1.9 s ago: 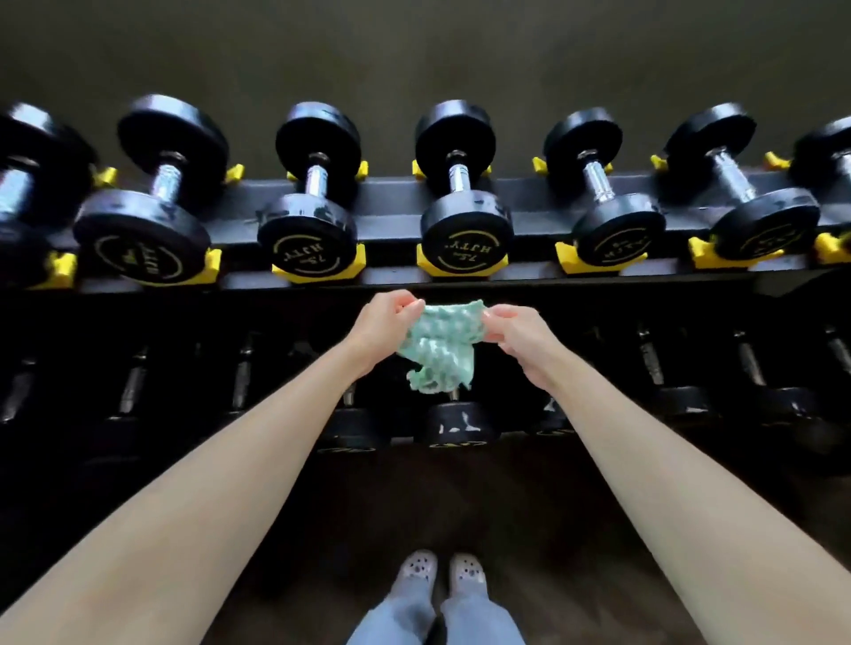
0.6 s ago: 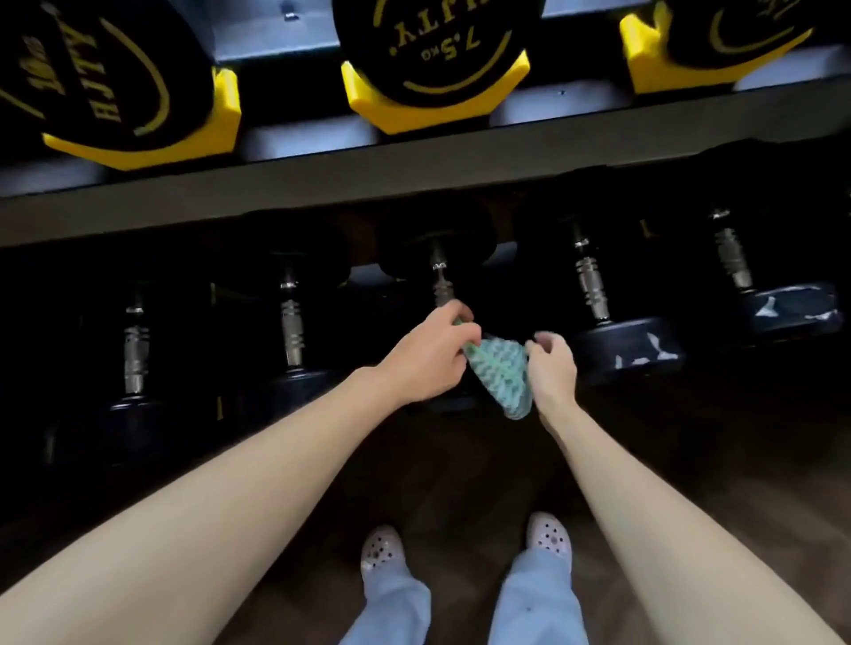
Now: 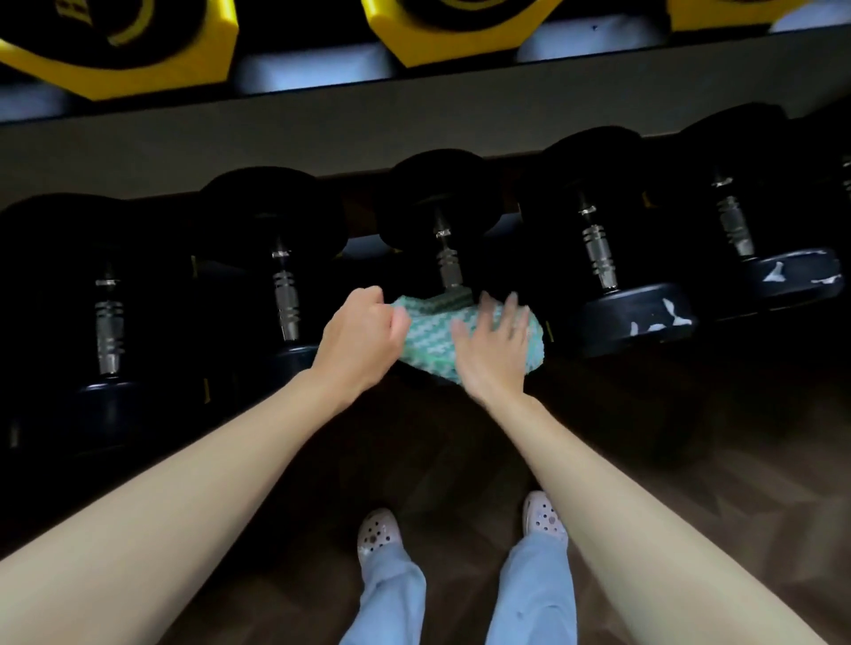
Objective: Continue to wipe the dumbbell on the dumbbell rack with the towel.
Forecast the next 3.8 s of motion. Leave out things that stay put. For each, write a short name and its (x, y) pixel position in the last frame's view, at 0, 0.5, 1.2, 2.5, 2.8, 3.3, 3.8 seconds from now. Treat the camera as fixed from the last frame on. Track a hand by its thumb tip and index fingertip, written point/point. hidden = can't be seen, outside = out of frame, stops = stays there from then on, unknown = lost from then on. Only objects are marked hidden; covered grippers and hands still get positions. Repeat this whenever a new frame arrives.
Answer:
green and white striped towel: (459, 338) (470, 351) (468, 351) (474, 344) (472, 347) (484, 341) (470, 339)
left hand: (392, 306)/(376, 339) (435, 343)/(413, 333) (524, 320)/(499, 319) (442, 323)/(443, 335) (487, 306)/(476, 322) (504, 346)/(481, 313) (436, 330)/(408, 314)
right hand: (461, 318)/(490, 290) (487, 359)/(498, 313) (551, 302)/(512, 304) (500, 319)/(487, 307) (508, 295)/(495, 315) (515, 348)/(503, 330) (489, 321)/(474, 295)

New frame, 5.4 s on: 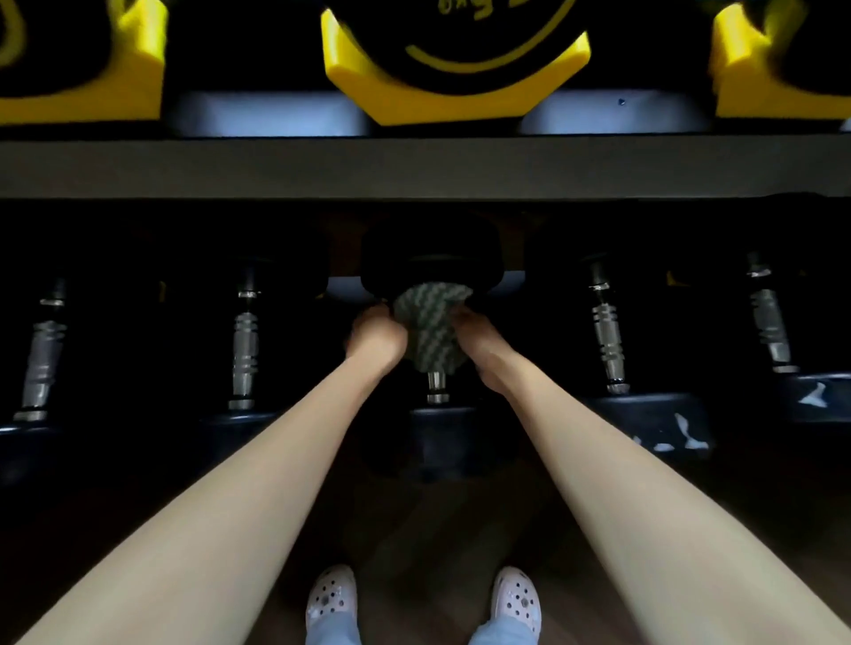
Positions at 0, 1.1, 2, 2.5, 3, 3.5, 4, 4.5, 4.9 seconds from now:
green and white striped towel: (432, 324) (452, 374) (471, 468) (436, 405) (428, 337) (439, 362) (534, 417) outside (737, 444)
left hand: (391, 318)/(391, 308) (439, 386)/(434, 379) (458, 529)/(453, 543) (405, 339)/(381, 343) (407, 324)/(405, 322) (431, 378)/(438, 375) (540, 367)/(507, 397) outside/(826, 345) (743, 434)/(735, 421)
right hand: (450, 311)/(447, 311) (446, 383)/(456, 395) (495, 515)/(504, 568) (465, 331)/(470, 347) (446, 314)/(445, 302) (446, 365)/(448, 359) (561, 384)/(543, 374) outside (753, 448)/(733, 427)

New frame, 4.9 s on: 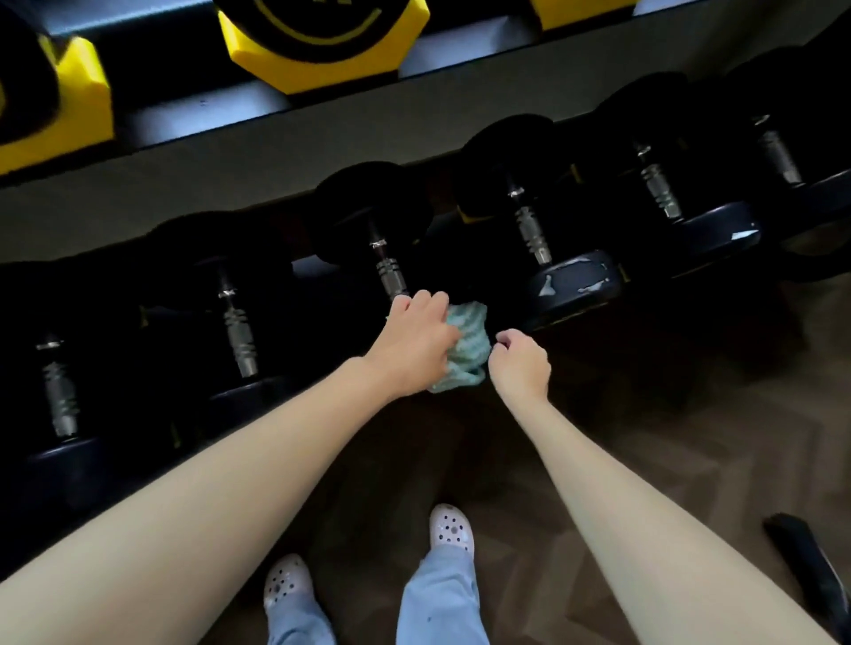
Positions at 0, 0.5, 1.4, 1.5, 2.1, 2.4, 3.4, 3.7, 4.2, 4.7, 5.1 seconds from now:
green and white striped towel: (459, 346) (424, 349) (415, 346) (412, 349) (428, 343) (443, 335) (432, 342) (425, 339) (447, 344) (460, 345) (430, 371)
left hand: (453, 337)/(462, 327) (366, 322)/(358, 290) (340, 340)/(337, 315) (343, 336)/(343, 309) (415, 353)/(383, 324) (441, 357)/(418, 318) (408, 356)/(367, 321) (396, 341)/(357, 314) (444, 317)/(424, 294) (454, 364)/(463, 335) (384, 396)/(413, 367)
right hand: (504, 343)/(500, 330) (447, 315)/(448, 285) (453, 307)/(446, 307) (457, 302)/(454, 297) (455, 299)/(463, 285) (456, 345)/(459, 316) (454, 345)/(460, 326) (431, 322)/(445, 290) (470, 297)/(448, 313) (482, 341)/(464, 337) (467, 380)/(464, 375)

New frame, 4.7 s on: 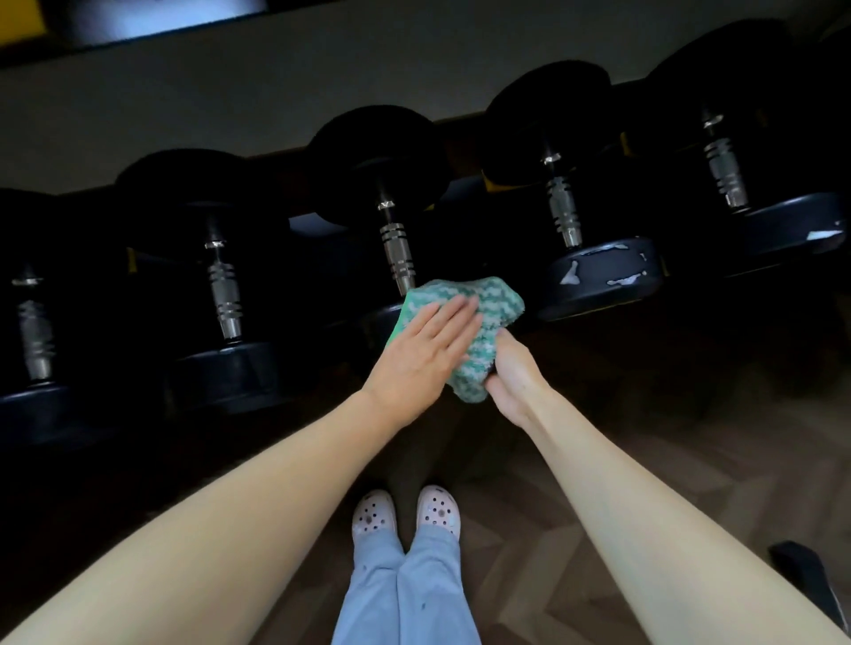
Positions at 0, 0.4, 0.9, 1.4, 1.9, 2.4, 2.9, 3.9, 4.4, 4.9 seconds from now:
green and white striped towel: (461, 330) (425, 355) (310, 338) (389, 187) (389, 224) (409, 290) (417, 286) (634, 226) (578, 289) (578, 281)
left hand: (452, 352)/(466, 319) (368, 378)/(405, 350) (278, 248)/(266, 260) (319, 191)/(316, 186) (384, 213)/(379, 216) (393, 298)/(393, 304) (402, 304)/(397, 321) (532, 196)/(538, 194) (598, 240)/(527, 249) (696, 271)/(648, 280)
right hand: (488, 329)/(467, 321) (466, 370)/(463, 363) (331, 319)/(338, 326) (432, 173)/(451, 192) (397, 216)/(396, 220) (419, 286)/(421, 286) (428, 298)/(435, 294) (736, 188)/(748, 143) (683, 263)/(691, 217) (750, 234)/(748, 203)

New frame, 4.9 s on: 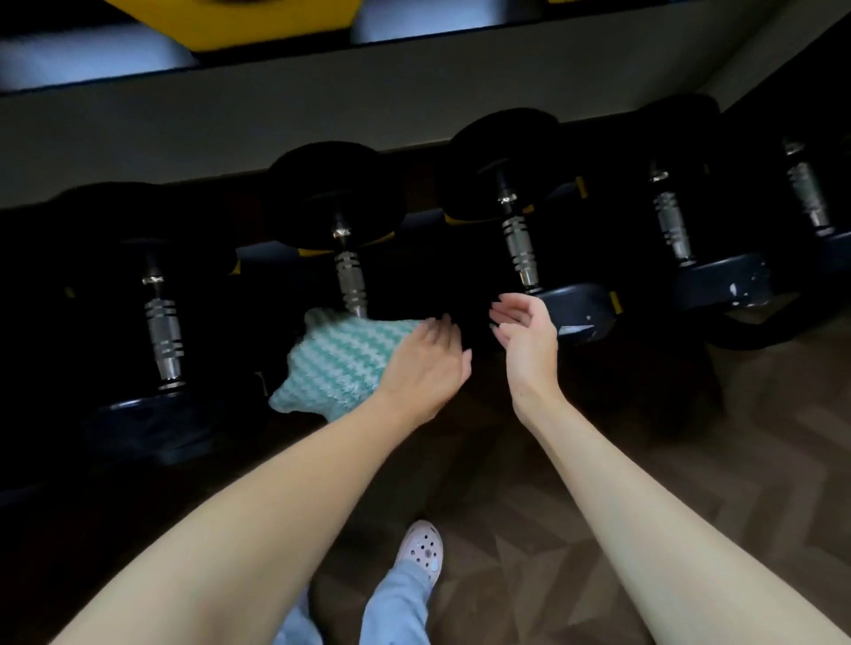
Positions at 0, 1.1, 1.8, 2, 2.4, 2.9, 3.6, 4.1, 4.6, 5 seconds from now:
green and white striped towel: (352, 364) (382, 341) (362, 367) (364, 358) (383, 338) (365, 365) (357, 372) (379, 492) (359, 242) (342, 252)
left hand: (463, 360)/(438, 360) (443, 348)/(441, 323) (323, 349)/(329, 341) (404, 347)/(389, 335) (451, 355)/(451, 333) (388, 347)/(377, 320) (305, 460)/(321, 375) (357, 470)/(374, 483) (255, 239)/(250, 214) (319, 245)/(335, 251)
right hand: (504, 327)/(500, 295) (510, 310)/(484, 290) (440, 317)/(425, 303) (476, 315)/(457, 302) (516, 318)/(486, 309) (460, 324)/(420, 326) (411, 425)/(391, 377) (413, 449)/(398, 436) (429, 235)/(433, 225) (363, 246)/(363, 233)

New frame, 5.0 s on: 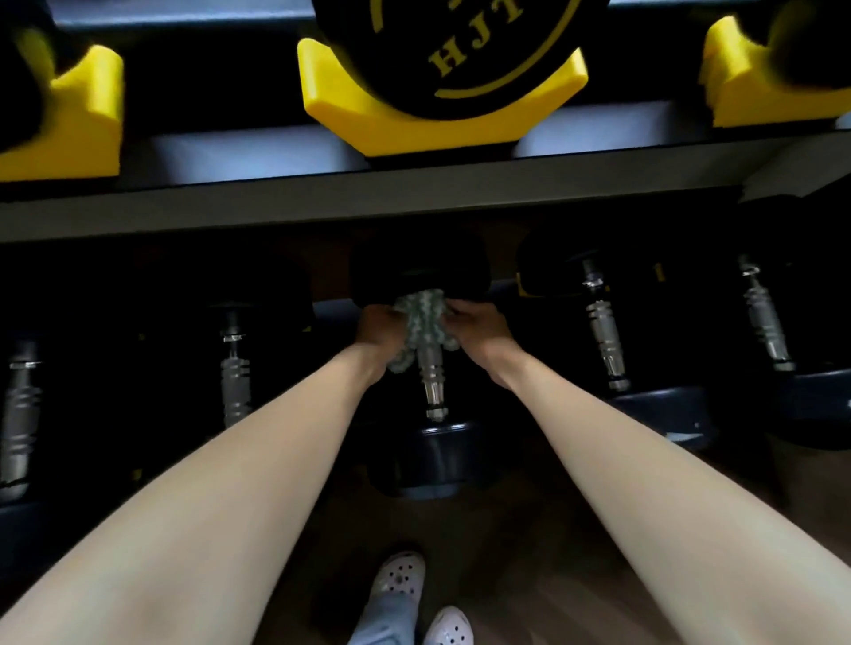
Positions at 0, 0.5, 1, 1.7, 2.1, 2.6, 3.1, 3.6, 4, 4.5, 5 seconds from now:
green and white striped towel: (423, 323) (431, 376) (432, 398) (369, 378) (427, 331) (445, 397) (458, 416) (533, 507) (676, 465) (653, 409) (641, 374)
left hand: (403, 316)/(415, 323) (413, 392)/(413, 399) (414, 410)/(415, 426) (370, 400)/(376, 387) (401, 340)/(419, 329) (402, 409)/(431, 423) (407, 474)/(443, 405) (488, 463)/(479, 462) (606, 394)/(608, 377) (696, 447)/(659, 381) (682, 432)/(677, 395)
right hand: (445, 320)/(443, 305) (462, 381)/(455, 386) (465, 398)/(460, 421) (425, 348)/(400, 343) (490, 322)/(466, 306) (512, 389)/(483, 398) (530, 490)/(505, 468) (655, 530)/(613, 505) (778, 483)/(762, 477) (763, 428)/(745, 408) (815, 406)/(786, 399)

